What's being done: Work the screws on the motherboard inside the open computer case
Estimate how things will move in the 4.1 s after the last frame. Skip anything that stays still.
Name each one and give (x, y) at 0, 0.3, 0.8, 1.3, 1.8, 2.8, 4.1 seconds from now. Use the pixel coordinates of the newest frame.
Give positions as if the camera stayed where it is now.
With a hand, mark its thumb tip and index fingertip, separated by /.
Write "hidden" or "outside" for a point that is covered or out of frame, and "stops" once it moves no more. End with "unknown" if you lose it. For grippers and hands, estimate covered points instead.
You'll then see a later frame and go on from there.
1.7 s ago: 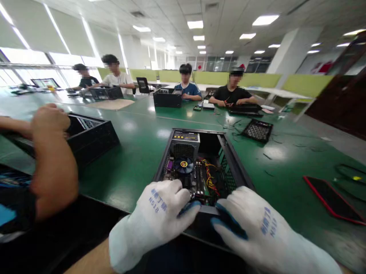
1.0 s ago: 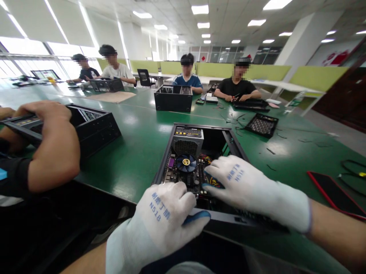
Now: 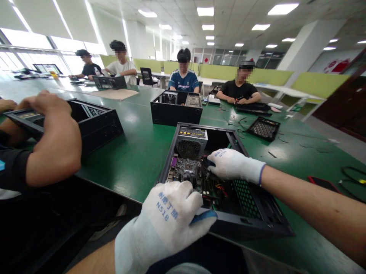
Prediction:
black computer case with grey power supply: (210, 179) (211, 180) (210, 178) (210, 178) (212, 178) (204, 184) (204, 184)
black CPU cooler with yellow logo: (208, 164) (206, 167) (207, 164) (209, 164) (216, 154) (238, 149) (239, 148)
left hand: (211, 214)/(194, 210) (211, 214)/(194, 210) (210, 212)/(194, 211) (209, 211)/(194, 210) (209, 211)/(194, 211) (187, 173)/(194, 162) (189, 175)/(193, 169)
right hand: (209, 167)/(212, 166) (204, 174)/(208, 173) (207, 160)/(211, 161) (209, 172)/(211, 171) (212, 160)/(215, 159) (220, 150)/(220, 152) (224, 148)/(223, 149)

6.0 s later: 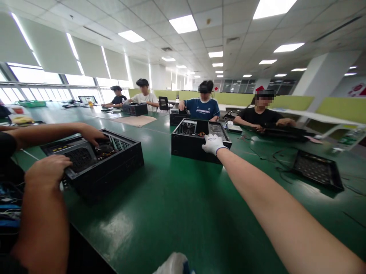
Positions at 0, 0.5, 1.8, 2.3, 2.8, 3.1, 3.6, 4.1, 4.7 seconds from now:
black computer case with red card: (200, 140) (214, 157) outside outside outside outside stops
black CPU cooler with metal heatsink: hidden hidden outside (272, 267) (265, 244) (275, 230) (279, 220) (281, 222) (284, 225)
left hand: (142, 168)/(147, 161) (189, 268)/(187, 258) unknown
right hand: (203, 145)/(205, 139) (218, 165)/(222, 160) unknown

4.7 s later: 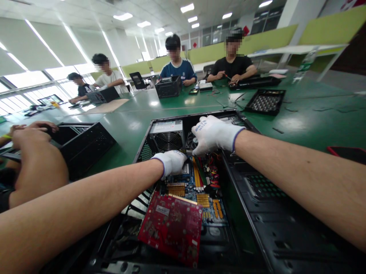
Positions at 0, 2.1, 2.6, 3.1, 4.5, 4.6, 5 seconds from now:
black computer case with red card: (200, 190) (197, 185) (154, 173) (116, 152) (74, 141) stops
black computer case with green motherboard: (169, 87) (169, 87) (169, 87) (169, 87) (173, 104) (173, 106) (172, 121)
black CPU cooler with metal heatsink: (193, 142) (171, 168) (171, 168) (171, 168) hidden hidden hidden
left hand: (184, 174)/(185, 164) (171, 245)/(166, 236) (110, 193)/(115, 194) (161, 209)/(162, 206) (179, 167)/(177, 164) (179, 166)/(177, 164) (172, 160)/(172, 160)
right hand: (194, 154)/(199, 139) (273, 170)/(260, 154) (223, 144)/(215, 142) (155, 129)/(156, 126) (178, 107)/(180, 101) (177, 109)/(179, 104) (175, 130)/(179, 125)

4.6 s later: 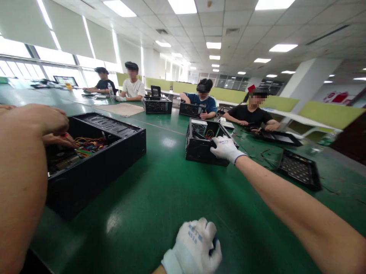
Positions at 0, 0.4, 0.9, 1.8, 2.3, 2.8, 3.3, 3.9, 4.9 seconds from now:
black computer case with green motherboard: (206, 141) (221, 171) (285, 269) hidden hidden hidden outside outside outside
CPU cooler with light blue fan: hidden (217, 163) (217, 163) (217, 163) (224, 241) (246, 244) (253, 215) (269, 225) (267, 230)
left hand: (215, 242)/(214, 238) (213, 235)/(212, 233) outside unknown
right hand: (211, 147)/(213, 141) (221, 185)/(223, 176) outside unknown

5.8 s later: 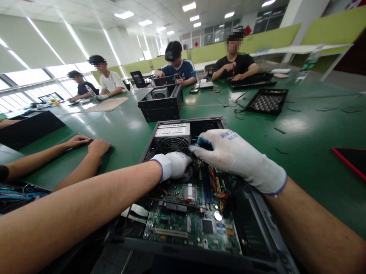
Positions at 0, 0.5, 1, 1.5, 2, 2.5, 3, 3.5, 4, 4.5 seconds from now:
black computer case with green motherboard: (189, 194) (189, 194) (189, 194) (189, 194) (189, 194) (189, 194) (171, 190) (124, 172) (45, 149) (45, 149)
black computer case with grey power supply: (161, 103) (161, 103) (161, 103) (161, 103) (161, 103) (161, 103) (161, 103) (161, 103) (161, 103) (161, 111)
left hand: (186, 175)/(191, 165) (187, 175)/(191, 165) (187, 175)/(191, 164) (186, 174)/(191, 164) (184, 178)/(191, 164) (186, 182)/(188, 164) (188, 178)/(187, 166) (75, 149)/(106, 159) (151, 196)/(154, 194) (153, 194)/(154, 194)
right hand: (191, 146)/(200, 147) (191, 147)/(200, 145) (191, 147)/(200, 147) (191, 147)/(201, 147) (191, 147)/(200, 147) (192, 143)/(201, 144) (226, 155)/(221, 149) (156, 140)/(160, 142) (145, 133)/(152, 120) (160, 114)/(161, 108)

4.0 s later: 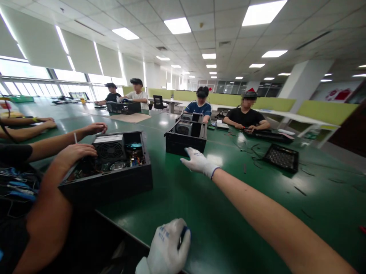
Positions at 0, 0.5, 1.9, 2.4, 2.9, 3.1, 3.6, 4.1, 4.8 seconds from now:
black computer case with grey power supply: (186, 138) (186, 139) (236, 229) (238, 233) (247, 241) (248, 240) (247, 239) (251, 242) (245, 244)
black CPU cooler with yellow logo: hidden hidden (218, 207) (218, 207) (205, 203) (212, 203) (239, 195) (238, 190) (255, 193)
left hand: (185, 231)/(187, 229) (185, 230)/(184, 230) (233, 267)/(226, 270) outside outside outside outside outside/(232, 267) (212, 218)/(214, 204)
right hand: (181, 159)/(186, 148) (191, 144)/(192, 139) outside (261, 268)/(265, 258) (216, 220)/(214, 218) (225, 226)/(219, 220) (241, 199)/(240, 199) (232, 189)/(236, 188) (245, 191)/(241, 192)

